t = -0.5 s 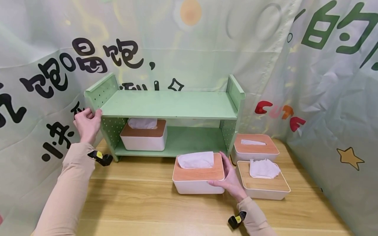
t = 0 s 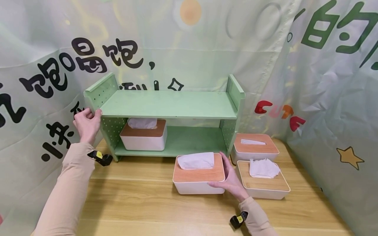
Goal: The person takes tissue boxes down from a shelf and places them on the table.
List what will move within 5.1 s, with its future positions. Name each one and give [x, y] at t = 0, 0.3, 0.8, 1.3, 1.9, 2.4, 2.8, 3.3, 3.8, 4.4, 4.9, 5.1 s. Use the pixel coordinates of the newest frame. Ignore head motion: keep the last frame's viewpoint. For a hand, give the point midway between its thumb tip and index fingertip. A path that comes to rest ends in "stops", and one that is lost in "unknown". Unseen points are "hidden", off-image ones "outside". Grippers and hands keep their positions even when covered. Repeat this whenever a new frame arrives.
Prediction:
right hand: [218, 168] [219, 168] [221, 170] [221, 170] [221, 170] [221, 170] [221, 170] [222, 170] [222, 171] [222, 170] [226, 164] [228, 161]

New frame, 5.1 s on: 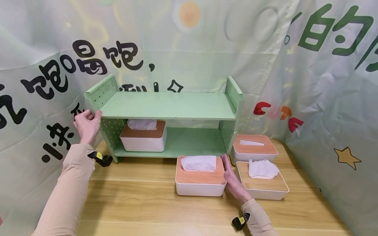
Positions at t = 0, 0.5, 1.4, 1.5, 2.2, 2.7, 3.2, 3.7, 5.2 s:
right hand: [228, 161] [228, 159] [186, 140] [180, 136] [166, 130] [163, 130] [161, 131] [162, 132] [159, 127]

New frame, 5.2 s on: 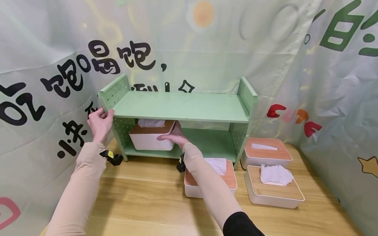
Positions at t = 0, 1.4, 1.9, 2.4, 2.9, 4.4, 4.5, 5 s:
white tissue box with wooden lid: [152, 134] [153, 137] [153, 138] [153, 141] [152, 145] [148, 160] [148, 160] [147, 164]
right hand: [169, 128] [170, 128] [172, 129] [173, 133] [172, 137] [166, 150] [166, 151] [164, 154]

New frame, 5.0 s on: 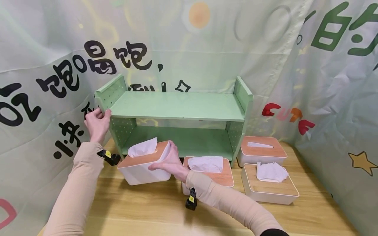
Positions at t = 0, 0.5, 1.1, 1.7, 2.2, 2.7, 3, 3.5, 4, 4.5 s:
white tissue box with wooden lid: [145, 163] [145, 166] [145, 166] [145, 170] [147, 171] stops
right hand: [162, 153] [161, 156] [161, 156] [162, 164] [168, 169] [169, 168] [172, 163] [172, 163] unknown

